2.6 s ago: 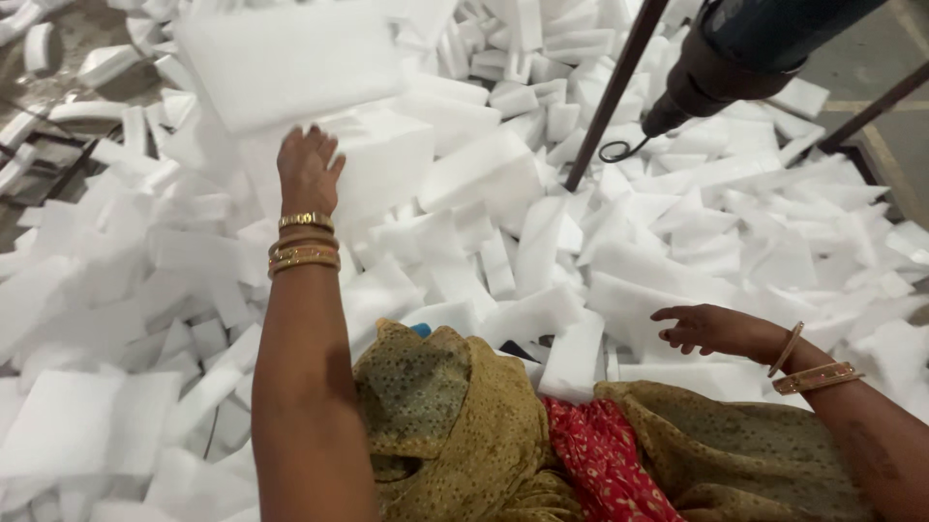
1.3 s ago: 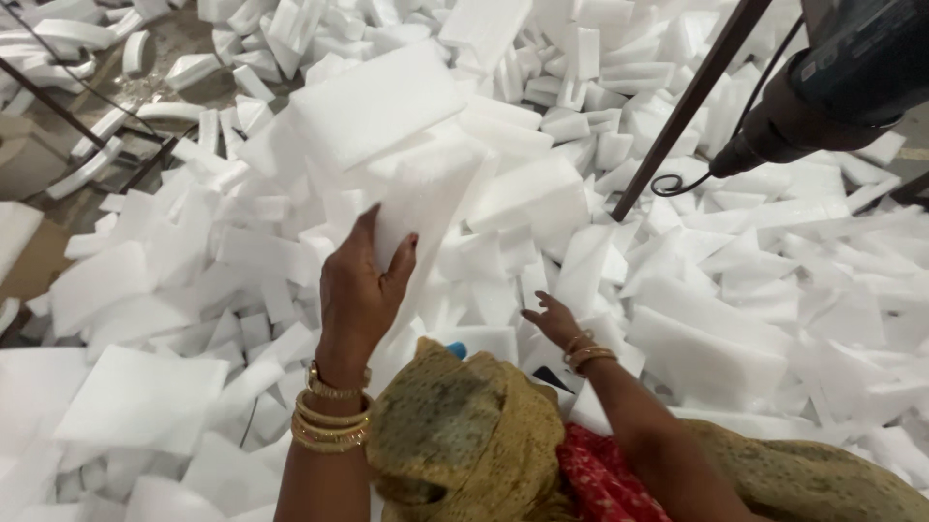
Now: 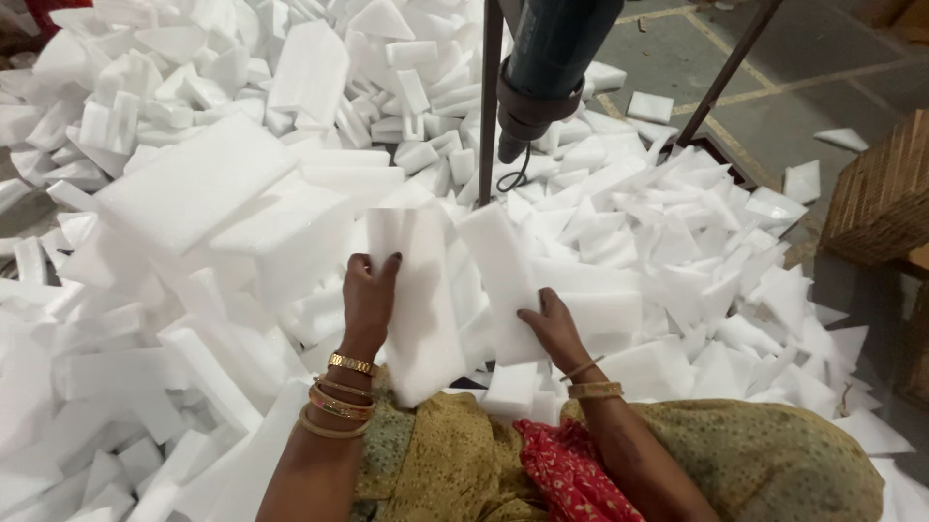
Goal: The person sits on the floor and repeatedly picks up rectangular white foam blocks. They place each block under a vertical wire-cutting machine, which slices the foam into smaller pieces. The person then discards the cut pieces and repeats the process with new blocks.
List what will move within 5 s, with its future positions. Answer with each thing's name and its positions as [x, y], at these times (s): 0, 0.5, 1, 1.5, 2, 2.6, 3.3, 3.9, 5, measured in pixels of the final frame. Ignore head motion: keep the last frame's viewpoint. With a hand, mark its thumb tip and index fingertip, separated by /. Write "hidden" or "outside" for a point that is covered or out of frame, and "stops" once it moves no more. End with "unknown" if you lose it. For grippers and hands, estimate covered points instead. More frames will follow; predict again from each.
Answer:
white foam block: [415, 302] [501, 355] [528, 328] [542, 359] [516, 347] [520, 350] [521, 345] [521, 276] [541, 360]
narrow white foam slab: [502, 283] [541, 341] [581, 331] [597, 353] [553, 328] [559, 333] [558, 328] [549, 278] [572, 336]
left hand: [399, 257]/[383, 265] [491, 298]/[495, 266] [543, 300]/[548, 276] [534, 284]/[526, 264] [512, 285]/[484, 238] [511, 276]/[491, 246] [500, 258]/[493, 239] [509, 202]/[486, 183] [496, 251]/[503, 241]
right hand: [518, 311]/[530, 298] [533, 329]/[549, 317] [564, 334]/[605, 248] [595, 303]/[605, 274] [550, 289]/[549, 251] [555, 274]/[550, 246] [553, 264]/[539, 251] [532, 209]/[518, 215] [561, 258]/[558, 253]

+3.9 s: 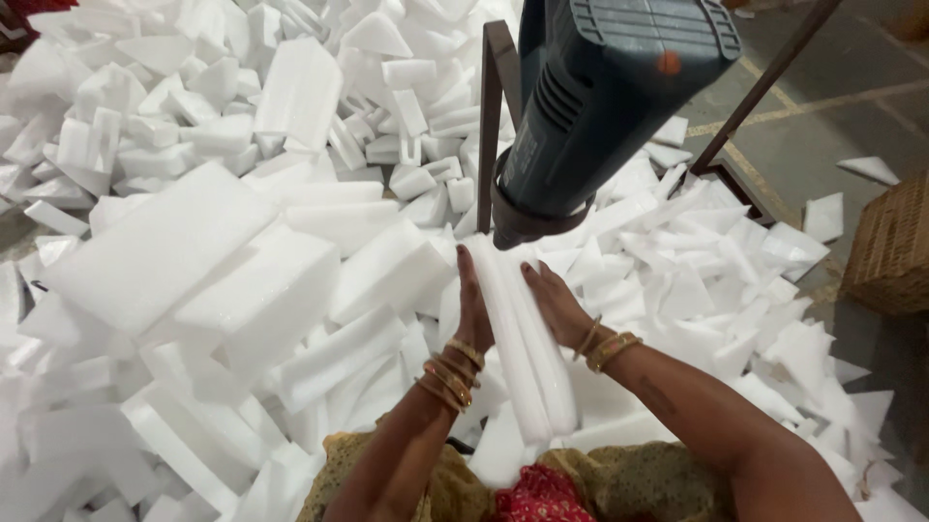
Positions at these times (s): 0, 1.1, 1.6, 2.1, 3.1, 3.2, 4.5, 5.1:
white foam block: [508, 345] [524, 452] [530, 450] [555, 343] [537, 431] [535, 431] [567, 431] [552, 427]
narrow white foam slab: [540, 341] [561, 427] [563, 427] [559, 325] [579, 420] [576, 427] [610, 420] [594, 416]
left hand: [498, 267]/[475, 236] [480, 325]/[490, 307] [505, 335]/[499, 317] [493, 340]/[484, 335] [558, 414]/[565, 402] [535, 382]/[527, 372] [545, 387]/[527, 337] [537, 391]/[506, 329]
right hand: [524, 266]/[510, 267] [551, 340]/[550, 326] [550, 349]/[560, 321] [715, 285]/[682, 280] [553, 365]/[542, 326] [546, 375]/[541, 330] [584, 320]/[557, 312] [567, 313]/[548, 304]

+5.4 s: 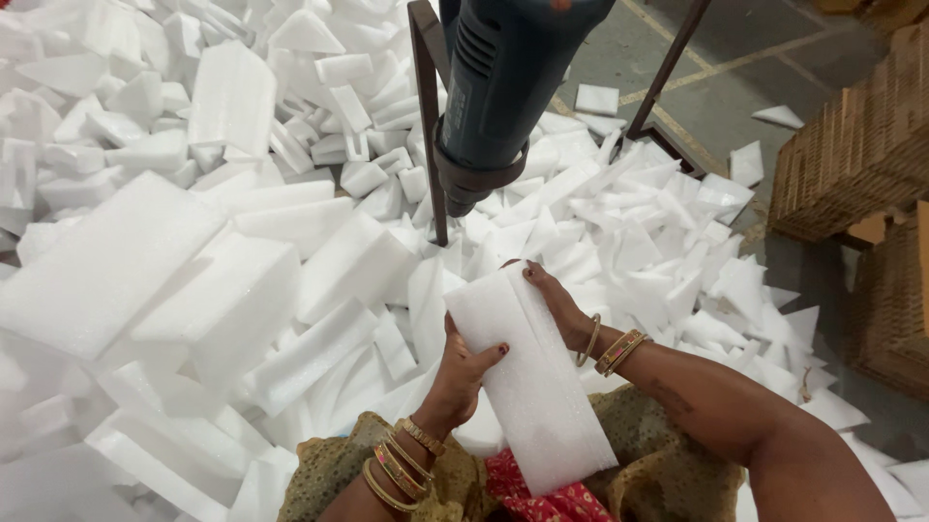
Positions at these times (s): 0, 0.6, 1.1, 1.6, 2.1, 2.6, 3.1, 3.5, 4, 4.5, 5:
white foam block: [525, 380] [505, 351] [454, 265] [528, 365] [520, 382] [358, 345] [278, 337] [139, 375] [118, 390] [148, 366] [449, 321]
narrow white foam slab: [563, 362] [539, 335] [489, 255] hidden hidden hidden hidden hidden hidden hidden hidden
small white foam strip: hidden hidden hidden hidden hidden [423, 408] [423, 408] [423, 408] [301, 470] [362, 377] hidden
left hand: [506, 348]/[469, 298] [476, 319]/[449, 277] [425, 231]/[405, 199] [498, 338]/[459, 299] [495, 349]/[449, 313] [356, 324]/[319, 286] [266, 330]/[214, 305] [140, 384]/[40, 395] [123, 398]/[25, 412] [156, 378]/[62, 389] [503, 363]/[507, 325]
right hand: [525, 266]/[500, 274] [500, 242]/[471, 267] [458, 168]/[435, 176] [509, 262]/[483, 250] [508, 278]/[486, 257] [520, 284]/[523, 278] [539, 313]/[547, 285] [479, 310]/[471, 286] [395, 420]/[383, 383] [431, 346]/[435, 320] outside/[240, 509]

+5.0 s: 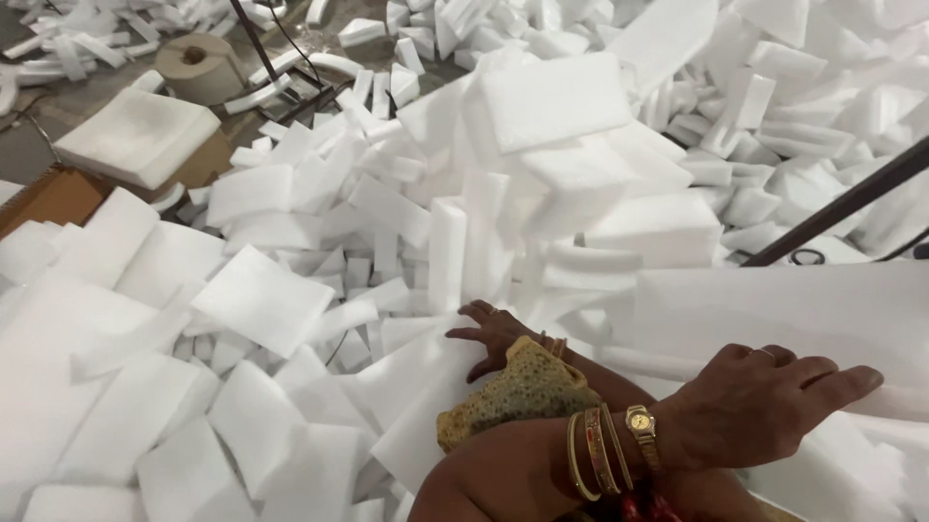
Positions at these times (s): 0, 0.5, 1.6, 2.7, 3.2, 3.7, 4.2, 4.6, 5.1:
white foam block: [784, 326] [760, 317] [744, 413] [789, 456] [761, 447] outside outside [816, 459] [786, 502]
wide white foam slab: [421, 399] [458, 355] outside outside outside [858, 471] [884, 499] outside [891, 517]
left hand: [814, 401]/[859, 373] [786, 395]/[815, 347] [767, 397]/[778, 358] [788, 366]/[789, 345] [816, 402]/[820, 369] [724, 520]/[734, 462] [703, 509]/[696, 488] [755, 384]/[758, 354] [776, 357]/[788, 352]
right hand: [470, 383]/[446, 330] [556, 394]/[559, 359] outside outside outside outside outside outside outside/[880, 481]

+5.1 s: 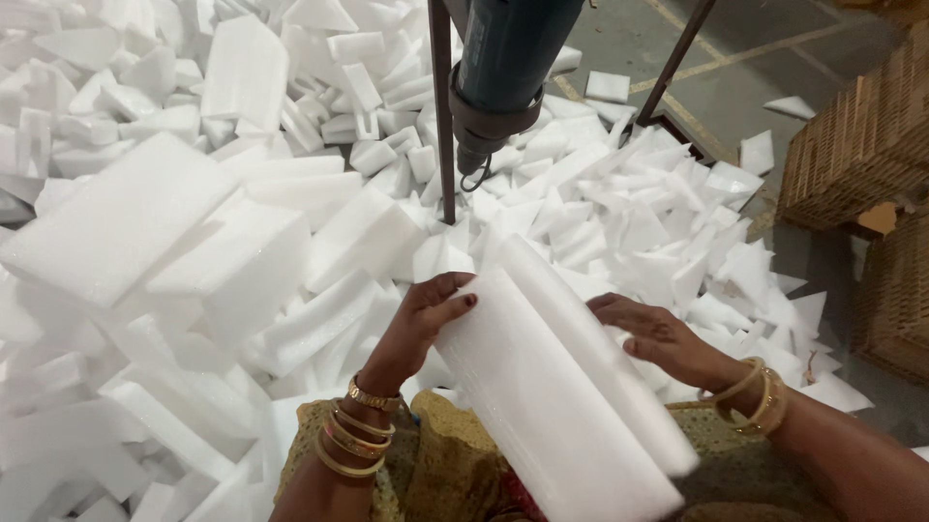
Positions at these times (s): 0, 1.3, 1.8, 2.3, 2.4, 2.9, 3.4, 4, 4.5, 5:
white foam block: [549, 399] [561, 413] [541, 406] [544, 404] [546, 406] [541, 402] [537, 403] [510, 334] [462, 239] [506, 324]
wide white foam slab: [602, 348] [906, 345] [621, 383] [605, 376] [607, 379] [599, 376] [592, 368] [550, 299] [510, 220] [558, 297]
left hand: [472, 302]/[482, 286] [487, 338]/[490, 328] [471, 321]/[475, 309] [469, 327]/[472, 309] [467, 326]/[470, 307] [464, 326]/[467, 307] [460, 314]/[465, 300] [447, 251]/[454, 241] [403, 168]/[407, 160] [446, 242]/[449, 234]
right hand: [618, 356]/[586, 326] [614, 306]/[614, 251] [580, 311]/[545, 276] [543, 298]/[515, 270] [544, 298]/[515, 271] [536, 302]/[505, 274] [536, 286]/[516, 297] [511, 232]/[483, 256] [484, 169]/[457, 193] [511, 229]/[498, 239]

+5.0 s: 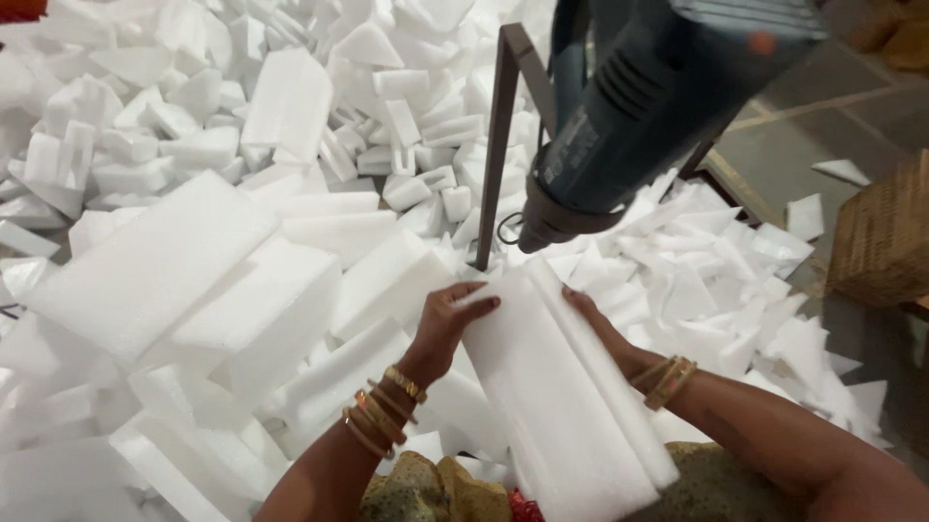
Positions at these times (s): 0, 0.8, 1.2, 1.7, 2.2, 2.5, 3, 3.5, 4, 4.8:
white foam block: [552, 399] [579, 501] [560, 431] [631, 373] [576, 480] [541, 497] [530, 511] [527, 512] [531, 490] [528, 330]
wide white foam slab: [607, 370] [623, 483] [550, 451] [637, 378] [626, 488] [593, 500] [587, 512] [585, 510] [572, 488] [555, 329]
left hand: [495, 303]/[496, 290] [517, 389]/[513, 367] [472, 352]/[471, 341] [561, 419]/[556, 401] [559, 364]/[564, 337] [533, 356]/[554, 375] [516, 367]/[528, 393] [516, 397]/[509, 356] [532, 382]/[529, 348] [504, 225]/[524, 223]
right hand: [564, 292]/[544, 294] [586, 385]/[568, 338] [707, 327]/[672, 351] [742, 357]/[732, 345] [665, 373]/[649, 363] [602, 416]/[587, 383] [601, 458]/[578, 403] [600, 455]/[578, 397] [590, 411]/[568, 360] [558, 251]/[541, 225]

